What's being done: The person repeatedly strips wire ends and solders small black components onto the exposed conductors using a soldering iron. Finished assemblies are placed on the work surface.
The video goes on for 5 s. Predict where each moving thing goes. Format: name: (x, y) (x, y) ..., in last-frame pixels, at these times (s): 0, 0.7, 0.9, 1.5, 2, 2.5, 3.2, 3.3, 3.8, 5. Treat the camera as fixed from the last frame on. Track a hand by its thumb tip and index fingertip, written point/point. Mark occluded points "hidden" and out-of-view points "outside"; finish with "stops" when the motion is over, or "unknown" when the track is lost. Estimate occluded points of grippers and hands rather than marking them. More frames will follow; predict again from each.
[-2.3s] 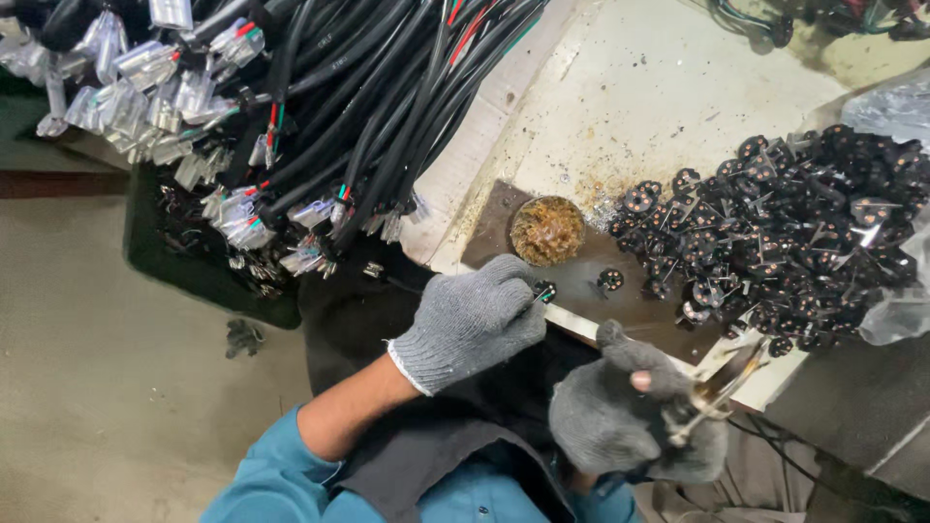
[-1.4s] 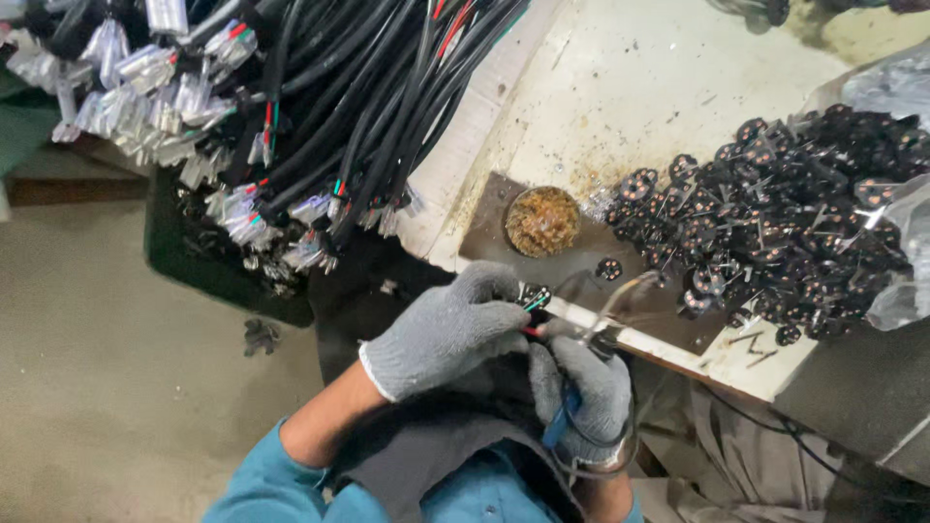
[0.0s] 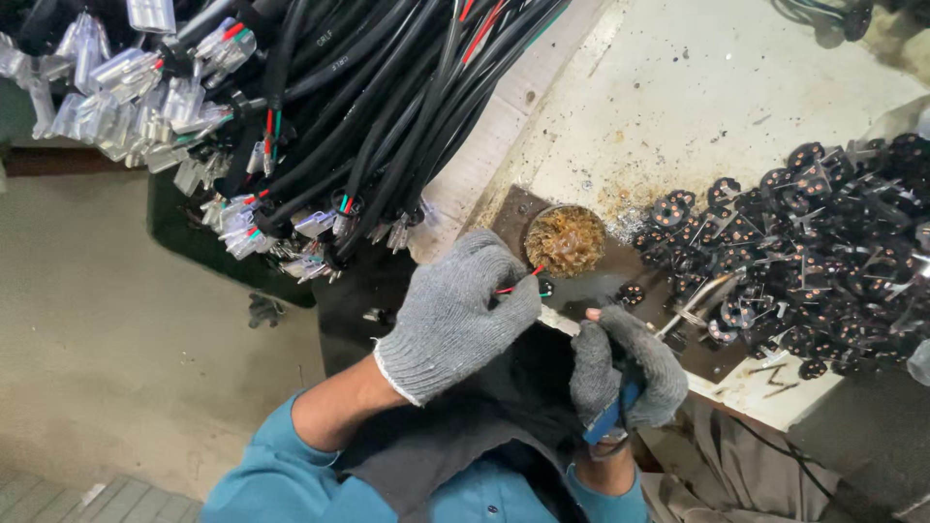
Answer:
soldering iron with blue handle: (647, 353) (621, 360) (617, 346) (608, 341) (599, 341) (599, 346) (606, 400) (610, 400) (611, 391) (640, 380)
black cable with red and green wires: (501, 291) (509, 325) (505, 321) (519, 313) (539, 302) (533, 304) (541, 307) (543, 306) (540, 302) (549, 301)
left hand: (535, 295)/(517, 288) (533, 325)/(524, 312) (533, 316)/(523, 306) (551, 305)/(533, 302) (537, 315)/(531, 305) (543, 324)/(521, 316) (554, 328)/(529, 316) (554, 327)/(532, 312) (555, 317)/(528, 306) (557, 328)/(535, 308)
right hand: (591, 320)/(616, 322) (552, 330)/(571, 313) (549, 320)/(576, 307) (557, 325)/(572, 297) (556, 319)/(571, 307) (583, 334)/(604, 312) (592, 376)/(600, 360) (596, 376)/(601, 360) (596, 369)/(596, 350) (621, 380)/(626, 346)

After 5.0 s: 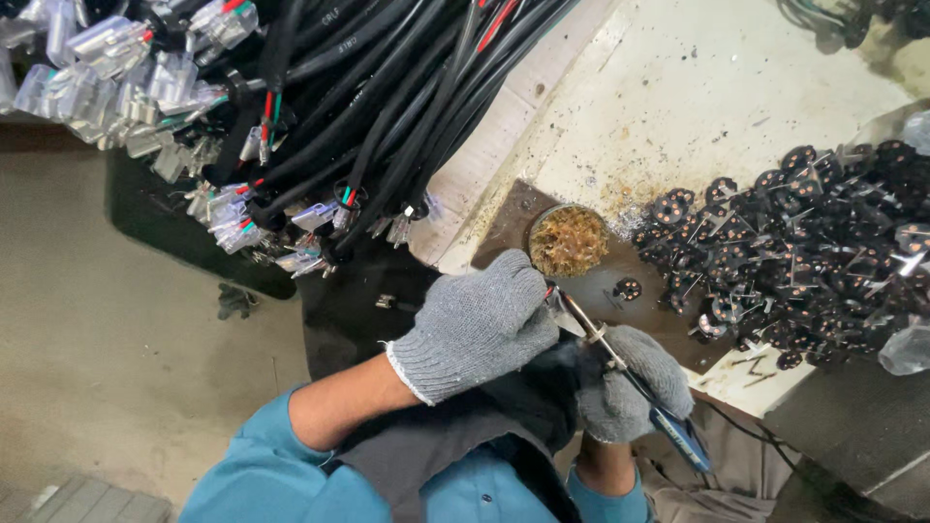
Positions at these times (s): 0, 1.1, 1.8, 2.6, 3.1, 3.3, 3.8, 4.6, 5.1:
soldering iron with blue handle: (628, 372) (598, 369) (641, 330) (672, 298) (654, 330) (638, 327) (634, 316) (642, 308) (630, 286)
black cable with red and green wires: (543, 295) (519, 296) (526, 280) (499, 266) (495, 273) (492, 271) (495, 265) (444, 284) (682, 424)
small round black component: (551, 289) (545, 285) (551, 279) (529, 263) (528, 265) (529, 265) (530, 262) (499, 253) hidden
left hand: (551, 322)/(530, 302) (552, 314)/(529, 296) (550, 301)/(528, 288) (526, 286)/(498, 275) (525, 286)/(495, 278) (525, 285)/(500, 278) (526, 280)/(499, 270) (463, 303)/(445, 266) (563, 436)/(618, 415)
right hand: (610, 372)/(615, 339) (584, 347)/(581, 331) (658, 329)/(669, 299) (632, 266)/(666, 241) (616, 307)/(629, 300) (628, 299)/(647, 288) (610, 303)/(635, 281) (600, 291)/(621, 286) (586, 297)/(607, 281)

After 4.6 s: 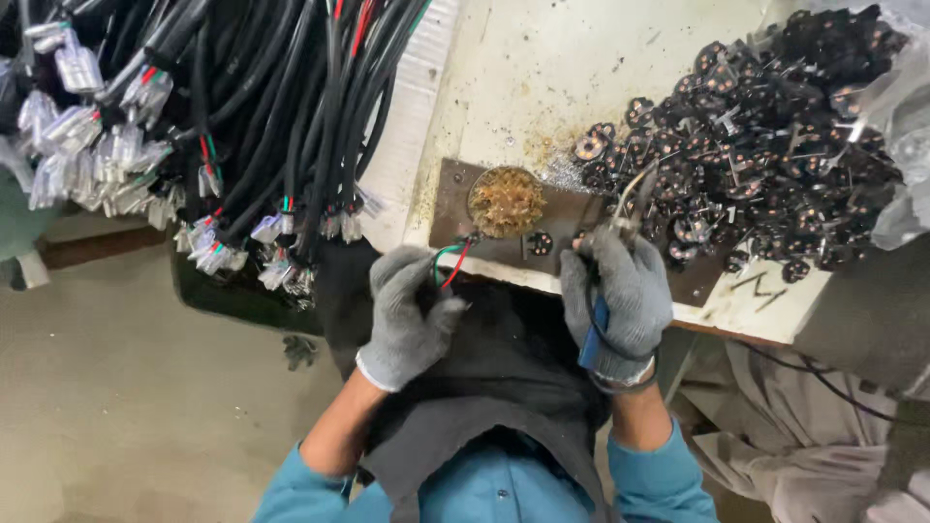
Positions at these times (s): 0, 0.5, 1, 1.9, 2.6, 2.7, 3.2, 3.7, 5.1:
soldering iron with blue handle: (613, 254) (603, 238) (587, 264) (582, 321) (693, 296) (607, 298) (612, 299) (611, 295) (649, 342)
black cable with red and green wires: (440, 283) (656, 349) (609, 213) outside stops
black cable with red and green wires: hidden hidden hidden (524, 329) (529, 299) (534, 299) (526, 334) (530, 328) (518, 276)
small round black component: (539, 244) (539, 244) (539, 244) (539, 244) (539, 244) (539, 244) (539, 244) (539, 244) (522, 252)
left hand: (451, 293)/(421, 261) (496, 371)/(534, 338) (438, 19)/outside (501, 343)/(511, 337) (523, 309)/(520, 301) (521, 313)/(520, 305) (525, 323)/(517, 308) (528, 326)/(521, 312) (525, 288)/(508, 271)
right hand: (571, 249)/(584, 238) (566, 260)/(576, 238) (568, 259)/(589, 235) (564, 331)/(606, 301) (593, 308)/(664, 273) (562, 308)/(628, 270) (553, 303)/(621, 265) (552, 302)/(620, 264) (614, 312)/(628, 294)

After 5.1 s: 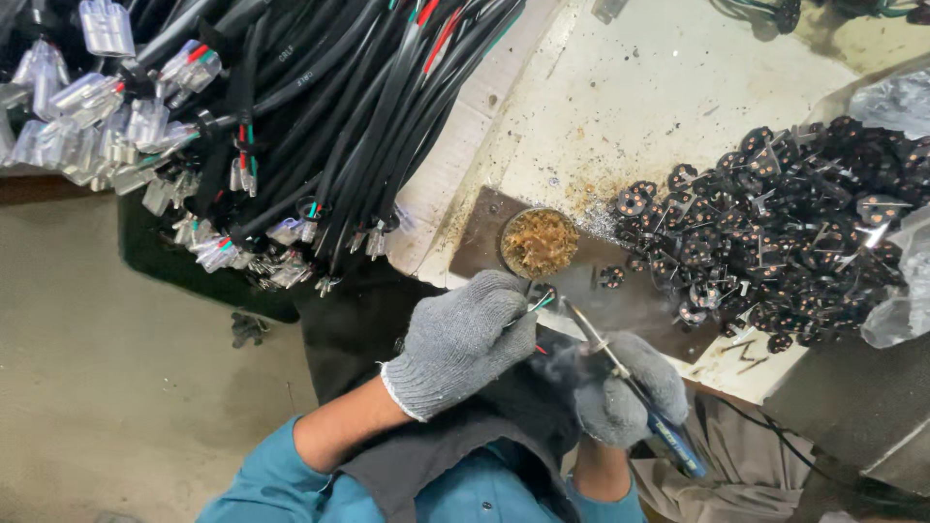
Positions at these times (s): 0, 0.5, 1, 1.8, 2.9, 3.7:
soldering iron with blue handle: (631, 384) (592, 392) (596, 387) (571, 356) (609, 371) (589, 379)
black cable with red and green wires: (529, 311) (530, 311) (527, 308) (493, 301) (524, 303) (520, 308)
small round black component: (545, 293) (543, 295) (541, 294) (520, 286) (538, 290) (537, 289)
left hand: (533, 324)/(520, 305) (536, 329)/(519, 317) (540, 332)/(521, 312) (509, 308)/(492, 303) (533, 317)/(511, 312) (538, 320)/(518, 307)
right hand: (602, 351)/(615, 334) (576, 381)/(588, 356) (580, 383)/(591, 356) (567, 406)/(562, 386) (591, 364)/(590, 337) (576, 356)/(583, 338)

